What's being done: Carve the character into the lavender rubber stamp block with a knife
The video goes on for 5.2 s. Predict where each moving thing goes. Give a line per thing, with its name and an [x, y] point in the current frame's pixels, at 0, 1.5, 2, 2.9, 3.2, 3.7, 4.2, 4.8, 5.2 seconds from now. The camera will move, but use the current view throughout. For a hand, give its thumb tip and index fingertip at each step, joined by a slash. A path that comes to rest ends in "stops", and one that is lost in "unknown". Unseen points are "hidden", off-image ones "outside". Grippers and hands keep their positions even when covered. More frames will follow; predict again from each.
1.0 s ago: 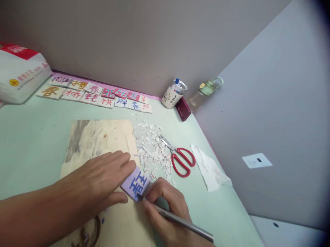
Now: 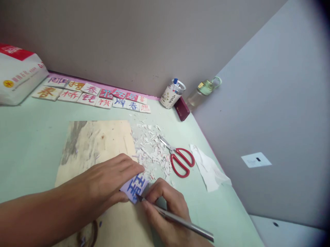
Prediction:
silver craft knife: [176, 218] [141, 223] [137, 207] [161, 226] [168, 225] [166, 225] [164, 228] [168, 226] [174, 221]
left hand: [126, 185]/[145, 178] [126, 186]/[143, 185] [133, 190]/[140, 205] [126, 188]/[138, 191] [125, 186]/[140, 182] stops
right hand: [146, 200]/[152, 212] [134, 221]/[137, 238] [140, 214]/[136, 227] [143, 211]/[143, 221] [145, 206]/[147, 217] [145, 207]/[146, 217] [144, 213]/[147, 224] [145, 208]/[147, 217] [145, 206]/[150, 214]

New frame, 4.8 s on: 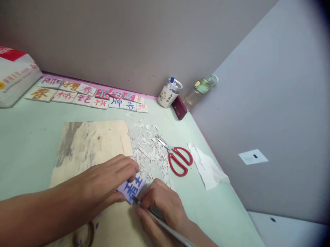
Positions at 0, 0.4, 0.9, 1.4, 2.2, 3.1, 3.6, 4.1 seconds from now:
lavender rubber stamp block: [132, 189] [131, 188] [131, 188] [129, 188] [128, 188] [135, 240] outside outside
silver craft knife: [165, 226] [171, 220] [170, 223] [157, 228] [131, 208] outside outside outside
left hand: [122, 187]/[137, 183] [122, 187]/[137, 183] [121, 185]/[140, 177] [122, 190]/[131, 189] [120, 196]/[129, 186] [122, 246]/[130, 235] unknown
right hand: [142, 208]/[143, 217] [142, 206]/[147, 214] [143, 205]/[148, 214] [140, 210]/[144, 218] [132, 212]/[129, 227] outside/[140, 218] unknown

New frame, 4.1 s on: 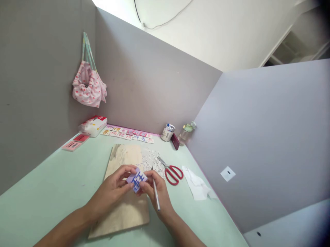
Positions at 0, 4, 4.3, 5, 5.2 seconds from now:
lavender rubber stamp block: [137, 180] [132, 179] [131, 171] [132, 174] [132, 175]
silver craft knife: [155, 190] hidden hidden [151, 181] [151, 182]
left hand: [135, 181]/[135, 175] [131, 176]/[131, 172] [128, 174]/[127, 166] [130, 178]/[130, 162] [131, 182]/[132, 164]

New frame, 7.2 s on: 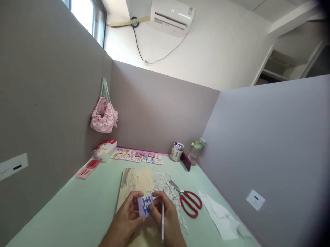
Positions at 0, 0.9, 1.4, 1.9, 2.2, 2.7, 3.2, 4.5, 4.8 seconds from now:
lavender rubber stamp block: [146, 205] [146, 206] [146, 206] [146, 205] [146, 206] [146, 205] [146, 206] [143, 211] [143, 211]
silver craft knife: [163, 218] [164, 216] [166, 218] [166, 217] [166, 219] [166, 220] [166, 218] [174, 209] [176, 204]
left hand: [149, 217]/[143, 198] [148, 219]/[143, 198] [148, 219]/[143, 198] [146, 217]/[143, 196] [147, 216]/[143, 197] [147, 216]/[143, 196] [147, 216]/[144, 196] [141, 223]/[148, 203] [142, 218]/[151, 204]
right hand: [150, 206]/[151, 197] [149, 201]/[151, 198] [153, 198]/[151, 198] [154, 198]/[152, 198] [154, 198]/[153, 198] [154, 199]/[152, 199] [155, 198]/[153, 197] [158, 205]/[158, 210] [161, 199]/[162, 207]

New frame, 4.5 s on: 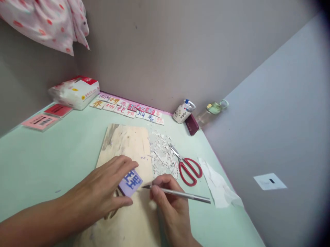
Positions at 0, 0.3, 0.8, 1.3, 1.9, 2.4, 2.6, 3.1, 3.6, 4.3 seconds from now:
lavender rubber stamp block: [130, 183] [131, 183] [128, 153] [124, 125] [122, 121] [139, 156] [141, 176] [139, 182] [141, 182] [141, 187]
silver craft knife: [177, 193] [181, 188] [181, 182] [142, 183] [100, 183] [175, 152] [190, 172] [176, 183] [172, 195] [177, 191]
right hand: [153, 185]/[153, 188] [160, 180]/[158, 184] [162, 172]/[160, 178] unknown

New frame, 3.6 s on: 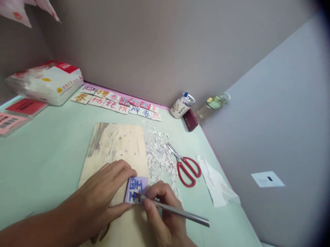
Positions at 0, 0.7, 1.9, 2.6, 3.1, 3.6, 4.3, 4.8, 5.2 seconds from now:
lavender rubber stamp block: [136, 191] [137, 196] [136, 196] [136, 196] [136, 196] [137, 196] [135, 201] [137, 198] [137, 192]
silver craft knife: [172, 209] [178, 203] [170, 204] [171, 206] stops
left hand: [127, 197]/[137, 180] [121, 202]/[136, 182] [121, 203]/[133, 185] [122, 204]/[133, 187] [122, 203]/[134, 183] [123, 202]/[135, 180] [128, 202]/[142, 184] [126, 199]/[138, 184] [127, 201]/[127, 190]
right hand: [149, 199]/[148, 204] [153, 190]/[153, 198] [149, 191]/[146, 199] [149, 193]/[148, 203] [148, 193]/[147, 202] [148, 193]/[147, 202] [146, 199]/[148, 210] stops

